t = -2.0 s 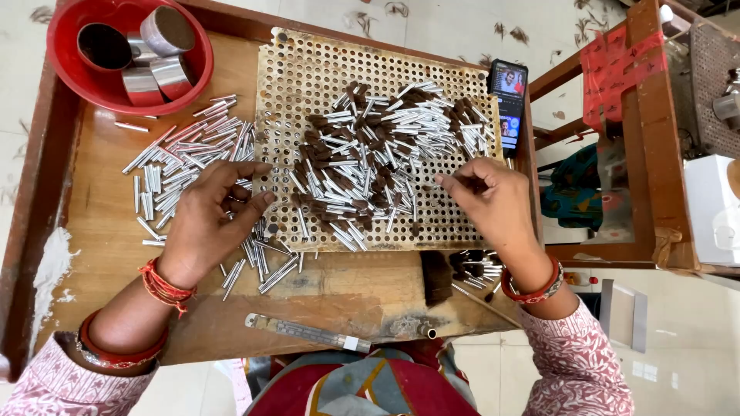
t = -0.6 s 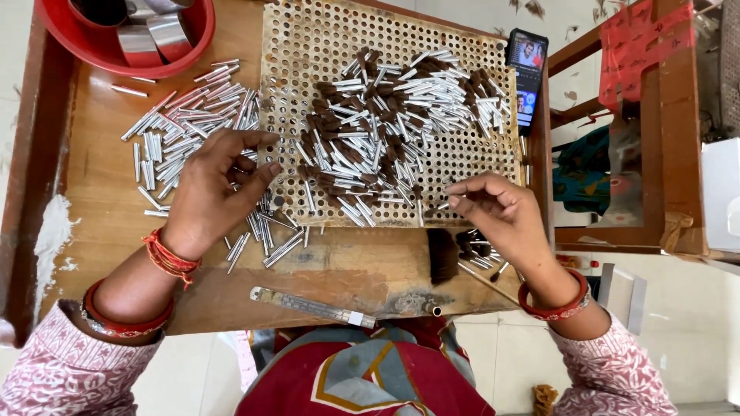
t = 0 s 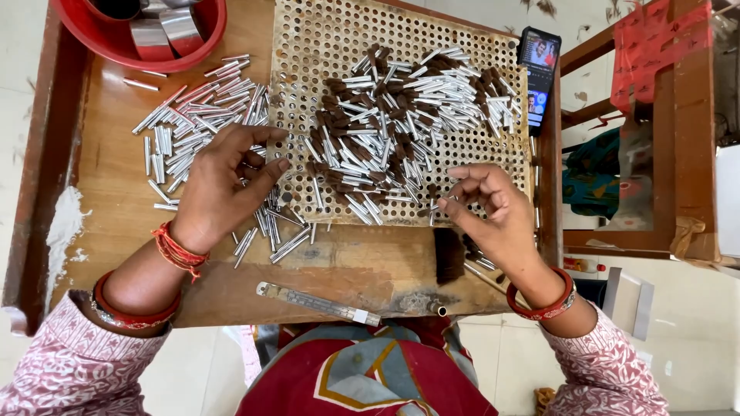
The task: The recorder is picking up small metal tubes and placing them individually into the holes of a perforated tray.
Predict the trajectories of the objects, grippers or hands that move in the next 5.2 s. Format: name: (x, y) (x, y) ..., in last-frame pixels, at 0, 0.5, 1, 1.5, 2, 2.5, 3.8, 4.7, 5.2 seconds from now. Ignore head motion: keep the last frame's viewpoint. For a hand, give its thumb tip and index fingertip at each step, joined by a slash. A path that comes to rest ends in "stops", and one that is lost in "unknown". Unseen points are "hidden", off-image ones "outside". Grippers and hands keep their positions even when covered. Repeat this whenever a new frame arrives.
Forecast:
small metal tube with brown bristles: (432, 206) (432, 206) (431, 203) (449, 208) (442, 206) hidden hidden hidden hidden
small metal tube with brown bristles: hidden hidden hidden hidden hidden (416, 201) (410, 216) hidden hidden
right hand: (444, 206)/(454, 176) (430, 215)/(446, 208) (448, 239)/(429, 220) (465, 209)/(473, 195) (455, 209)/(459, 193) (418, 210)/(427, 197) (408, 218)/(428, 210) (425, 209)/(426, 194) (404, 210)/(422, 208)

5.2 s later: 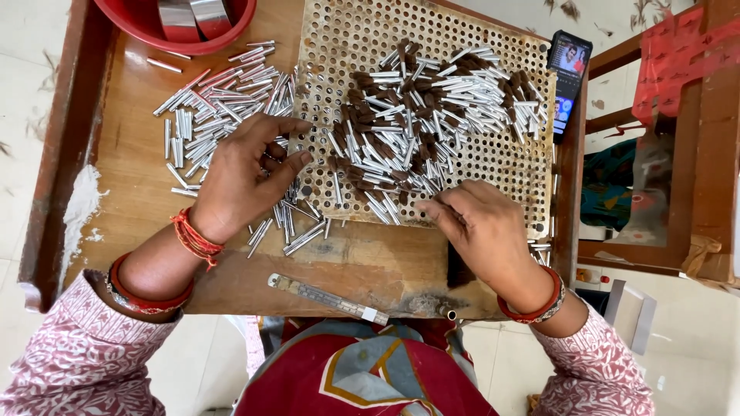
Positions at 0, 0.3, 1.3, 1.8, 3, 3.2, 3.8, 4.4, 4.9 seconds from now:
small metal tube with brown bristles: hidden (426, 184) (440, 200) hidden hidden hidden hidden hidden hidden
small metal tube with brown bristles: hidden hidden (440, 180) (444, 185) (435, 207) hidden hidden hidden hidden
small metal tube with brown bristles: hidden hidden hidden hidden hidden hidden (444, 178) (452, 203) hidden
right hand: (424, 208)/(443, 208) (434, 196)/(442, 186) (444, 202)/(453, 194) (442, 192)/(451, 182) (435, 209)/(464, 212) (423, 205)/(456, 213) (447, 190)/(451, 177) (467, 202)/(468, 182) (441, 195)/(461, 195)

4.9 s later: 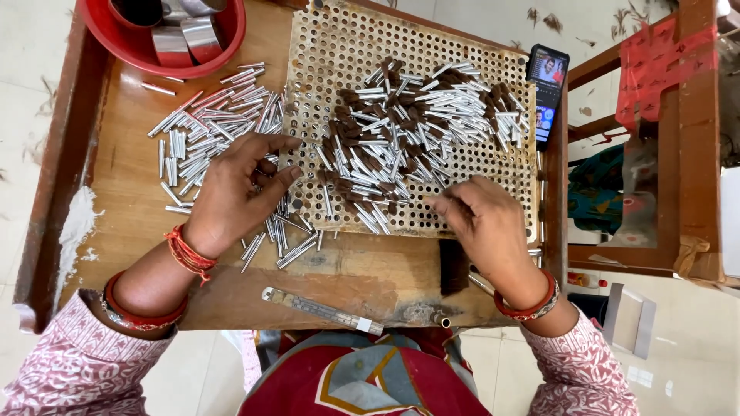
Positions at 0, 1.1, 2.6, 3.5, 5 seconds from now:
right hand: (431, 203)/(450, 203) (452, 210)/(462, 204) (437, 200)/(451, 197) (444, 198)/(442, 187) (461, 201)/(460, 193)

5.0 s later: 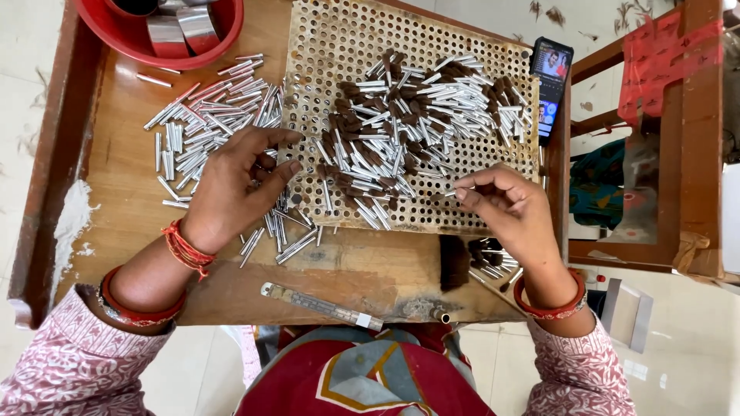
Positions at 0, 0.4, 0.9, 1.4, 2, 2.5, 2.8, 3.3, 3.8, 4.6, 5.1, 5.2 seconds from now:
small metal tube with brown bristles: hidden hidden (430, 174) (450, 196) (442, 200) hidden hidden hidden hidden hidden hidden hidden
small metal tube with brown bristles: hidden hidden hidden hidden (441, 164) (447, 168) (450, 188) (448, 189) hidden hidden hidden hidden
right hand: (463, 196)/(462, 189) (453, 197)/(458, 184) (437, 186)/(443, 177) (472, 197)/(468, 189) (450, 200)/(466, 198) (454, 181)/(458, 171) (467, 186)/(468, 177) (452, 188)/(470, 185) (432, 166)/(439, 158) (433, 174)/(439, 163) (433, 170)/(437, 159) (433, 168)/(439, 156)

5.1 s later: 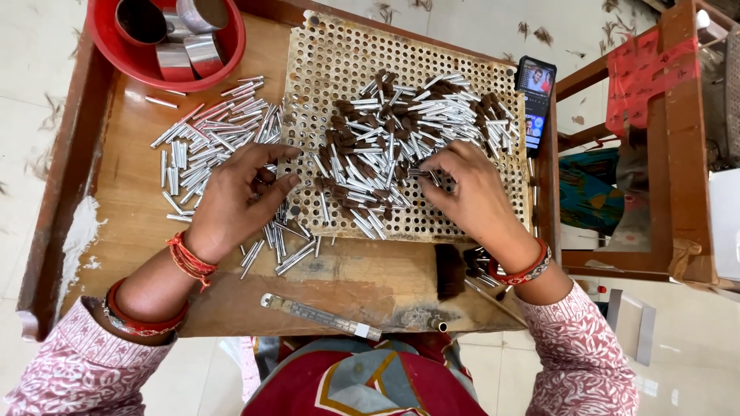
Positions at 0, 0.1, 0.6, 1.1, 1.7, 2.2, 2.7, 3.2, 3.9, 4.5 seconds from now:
small metal tube with brown bristles: (420, 173) (421, 172) (434, 196) (432, 197) hidden hidden hidden hidden hidden hidden
small metal tube with brown bristles: hidden hidden (434, 173) (434, 173) (440, 173) (429, 196) (421, 201) hidden hidden hidden
small metal tube with brown bristles: hidden hidden hidden hidden hidden hidden hidden (404, 194) (420, 196) hidden
right hand: (424, 182)/(428, 171) (425, 180)/(430, 169) (452, 191)/(450, 181) (443, 193)/(452, 187) (445, 181)/(448, 174) (443, 190)/(444, 177) (426, 199)/(444, 197) (410, 203)/(418, 194) (431, 193)/(433, 178) (424, 180)/(432, 172)

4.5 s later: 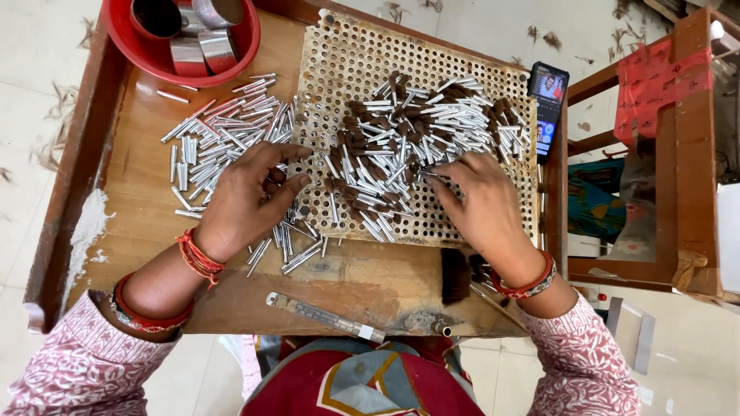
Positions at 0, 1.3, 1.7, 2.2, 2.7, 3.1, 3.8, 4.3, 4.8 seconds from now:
small metal tube with brown bristles: (428, 174) (423, 193) hidden hidden hidden hidden hidden hidden hidden
small metal tube with brown bristles: hidden hidden (421, 152) (437, 187) (436, 192) hidden hidden hidden hidden
small metal tube with brown bristles: hidden hidden hidden hidden hidden (433, 164) (446, 194) (443, 190) hidden
right hand: (433, 183)/(442, 174) (430, 192)/(449, 195) (425, 160)/(436, 152) (457, 186)/(455, 176) (446, 188)/(453, 181) (433, 175)/(448, 176) (463, 188)/(461, 183) (446, 189)/(459, 186) (447, 156)/(454, 145)

